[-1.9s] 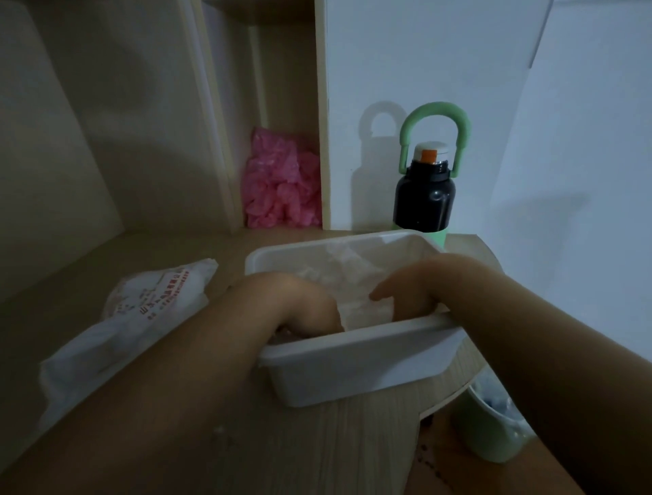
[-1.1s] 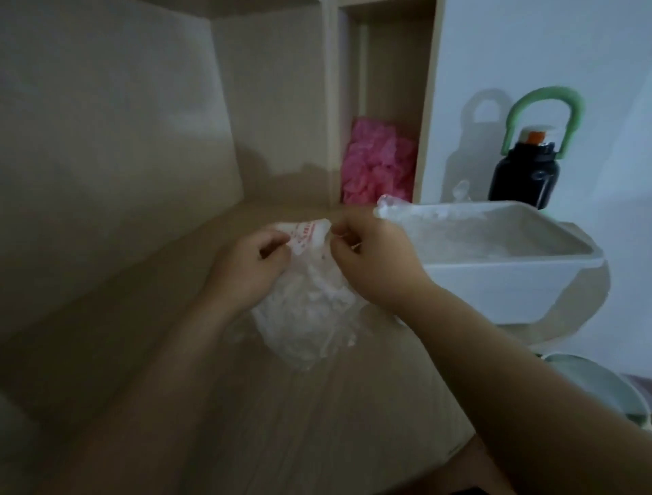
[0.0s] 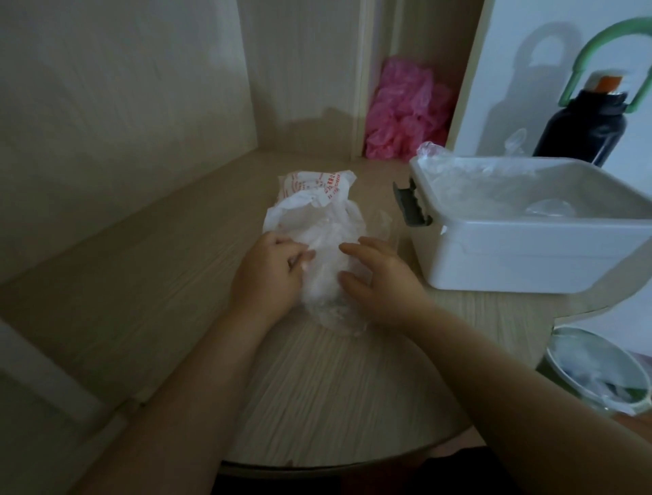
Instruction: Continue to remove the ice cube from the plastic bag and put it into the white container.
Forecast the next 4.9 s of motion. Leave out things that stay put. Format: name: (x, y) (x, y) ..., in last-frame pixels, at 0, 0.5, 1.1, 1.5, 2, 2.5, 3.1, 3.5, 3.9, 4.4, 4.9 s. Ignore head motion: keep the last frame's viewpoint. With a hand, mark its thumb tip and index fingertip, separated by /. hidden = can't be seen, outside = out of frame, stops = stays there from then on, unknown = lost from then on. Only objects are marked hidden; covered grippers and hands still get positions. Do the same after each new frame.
white plastic bag with red print: (314, 227) (314, 224) (312, 222) (310, 218) (342, 247) (342, 247) (342, 247) (342, 247) (342, 247) (342, 247) (310, 217)
clear plastic glove: (334, 286) (335, 269) (335, 268) (340, 253) (416, 155) (495, 148) (514, 199) (509, 199) hidden hidden hidden
left hand: (308, 250)/(307, 249) (314, 237)/(322, 237) (317, 258)/(327, 245) (336, 268)/(336, 254) (343, 157)/(339, 173) (449, 122)/(444, 107) (487, 222)/(493, 207) (497, 184)/(496, 183) (360, 169)/(371, 155) (312, 277)/(314, 275) (315, 242)/(308, 223)
right hand: (338, 271)/(337, 238) (298, 290)/(331, 243) (306, 291)/(330, 260) (348, 235)/(340, 223) (418, 131)/(444, 74) (553, 141)/(561, 93) (531, 208)/(512, 181) (524, 179)/(524, 151) (413, 158)/(405, 144) (318, 302)/(325, 252) (343, 244)/(330, 260)

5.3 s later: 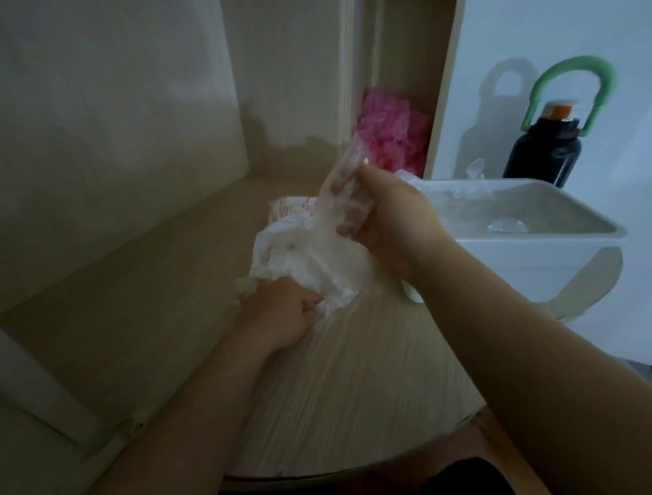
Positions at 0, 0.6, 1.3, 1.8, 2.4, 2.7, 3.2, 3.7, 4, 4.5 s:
white plastic bag with red print: (293, 247) (297, 229) (297, 229) (297, 229) (297, 229) (297, 229) (300, 244) (289, 243) (290, 245) (307, 209)
clear plastic glove: (341, 214) (446, 129) (493, 202) (468, 224) hidden hidden hidden hidden hidden hidden
clear plastic glove: hidden hidden hidden hidden hidden hidden (319, 270) (334, 252) (358, 215) (407, 144)
left hand: (324, 302)/(328, 295) (416, 150)/(409, 162) (480, 208)/(477, 204) (448, 245)/(453, 239) (357, 182)/(361, 168) (310, 301)/(304, 271) (302, 274)/(308, 272) (308, 291)/(310, 269) (306, 280)/(311, 276) (365, 158)/(364, 168)
right hand: (349, 166)/(338, 177) (489, 107)/(491, 94) (539, 201)/(538, 201) (485, 245)/(468, 204) (413, 154)/(407, 152) (331, 273)/(325, 251) (311, 312)/(313, 267) (354, 265)/(339, 271) (363, 227)/(350, 228) (431, 185)/(439, 176)

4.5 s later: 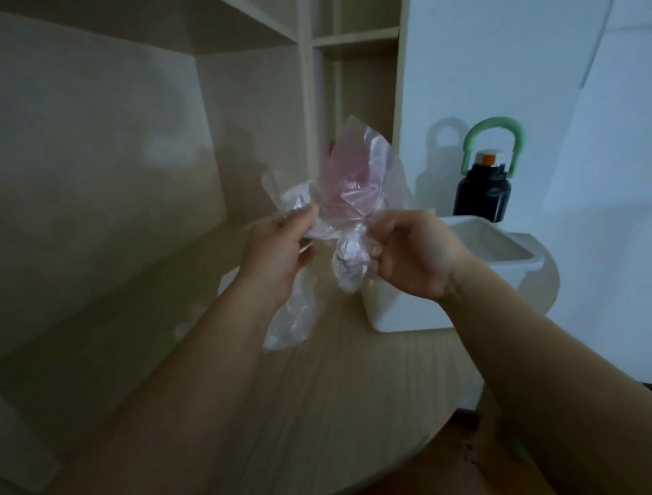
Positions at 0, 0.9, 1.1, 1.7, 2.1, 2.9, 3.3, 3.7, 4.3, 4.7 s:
white plastic bag with red print: (280, 306) (280, 306) (280, 306) (280, 306) (280, 306) (280, 306) (280, 306) (280, 306) (256, 290) (258, 289)
clear plastic glove: (348, 199) (433, 236) (425, 227) (410, 206) (421, 244) (425, 256) hidden hidden hidden hidden
left hand: (319, 209)/(318, 218) (418, 216)/(416, 211) (423, 193)/(386, 173) (373, 192)/(372, 188) (395, 190)/(402, 179) (420, 264)/(420, 257) (307, 212)/(316, 203) (285, 326)/(283, 308) (269, 307)/(270, 308) (285, 309)/(272, 288)
right hand: (370, 231)/(372, 224) (469, 230)/(462, 230) (443, 195)/(446, 200) (451, 190)/(450, 195) (462, 217)/(473, 218) (435, 259)/(433, 246) (337, 200)/(342, 208) (298, 304)/(293, 284) (272, 331)/(275, 297) (281, 309)/(279, 311)

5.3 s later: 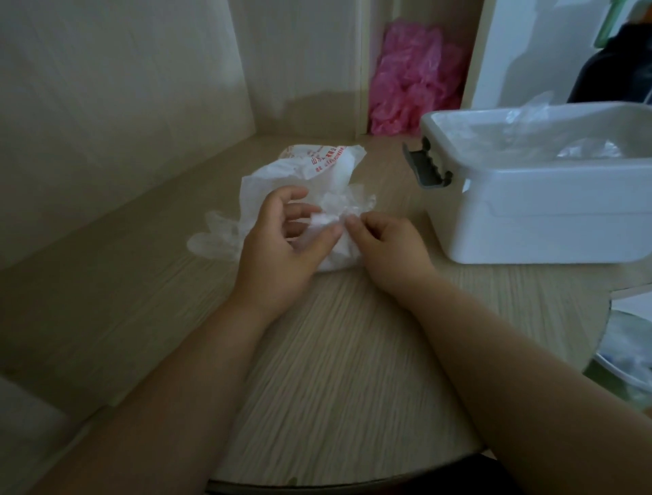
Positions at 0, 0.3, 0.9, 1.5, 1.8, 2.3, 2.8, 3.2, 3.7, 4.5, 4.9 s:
clear plastic glove: (336, 219) (334, 223) (332, 227) (323, 230) (329, 222) (341, 189) (452, 34) (539, 45) (586, 123) (540, 150) hidden
left hand: (339, 217)/(311, 186) (326, 228)/(324, 219) (322, 227)/(316, 209) (299, 207)/(295, 220) (285, 218)/(275, 185) (341, 243)/(336, 262) (355, 45)/(362, 93) (438, 60)/(439, 62) (542, 162)/(536, 142) (500, 100)/(519, 87) (322, 157)/(332, 137)
right hand: (347, 215)/(355, 247) (351, 218)/(344, 201) (326, 228)/(322, 240) (341, 217)/(335, 242) (364, 206)/(353, 222) (376, 161)/(362, 176) outside (632, 60)/(650, 49) (616, 79)/(623, 39) (551, 94)/(552, 78) (365, 132)/(359, 127)

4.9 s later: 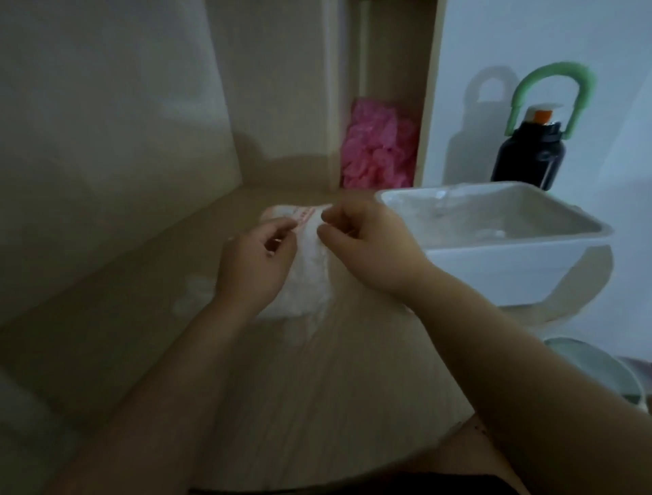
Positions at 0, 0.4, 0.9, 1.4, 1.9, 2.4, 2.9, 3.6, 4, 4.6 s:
clear plastic glove: hidden (297, 281) (307, 290) (310, 301) (320, 230) (298, 232) (387, 139) (479, 215) (461, 238) hidden
left hand: (292, 231)/(300, 216) (285, 308)/(287, 300) (300, 297)/(267, 257) (331, 297)/(281, 211) (295, 202)/(297, 212) (311, 176)/(330, 175) (380, 145)/(380, 149) (456, 224)/(452, 215) (437, 259)/(431, 253) (361, 183)/(361, 166)
right hand: (320, 221)/(318, 214) (308, 305)/(313, 271) (340, 269)/(331, 285) (331, 280)/(323, 295) (364, 181)/(378, 155) (284, 135)/(274, 167) (424, 109)/(398, 97) (516, 171)/(534, 146) (477, 256)/(472, 244) (375, 190)/(381, 160)

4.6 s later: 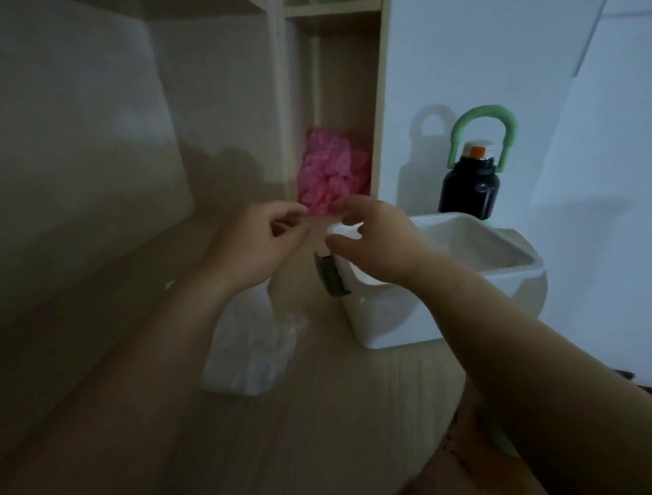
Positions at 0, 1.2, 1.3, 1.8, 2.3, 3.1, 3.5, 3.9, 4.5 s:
white plastic bag with red print: (242, 327) (211, 304) (212, 304) (217, 295) (208, 296) stops
clear plastic glove: hidden (249, 345) (251, 347) (253, 332) (267, 311) (250, 365) (270, 357) (296, 242) (411, 245)
left hand: (306, 224)/(307, 205) (234, 333)/(236, 333) (237, 336)/(239, 336) (250, 349)/(233, 303) (238, 346)/(228, 345) (238, 342)/(241, 326) (218, 318)/(208, 283) (273, 244)/(282, 248) (388, 205)/(391, 192)
right hand: (319, 232)/(326, 199) (235, 351)/(244, 320) (231, 355)/(240, 331) (261, 322)/(260, 327) (298, 291)/(275, 287) (226, 333)/(236, 329) (272, 318)/(250, 324) (331, 190)/(312, 193) (467, 211)/(474, 214)

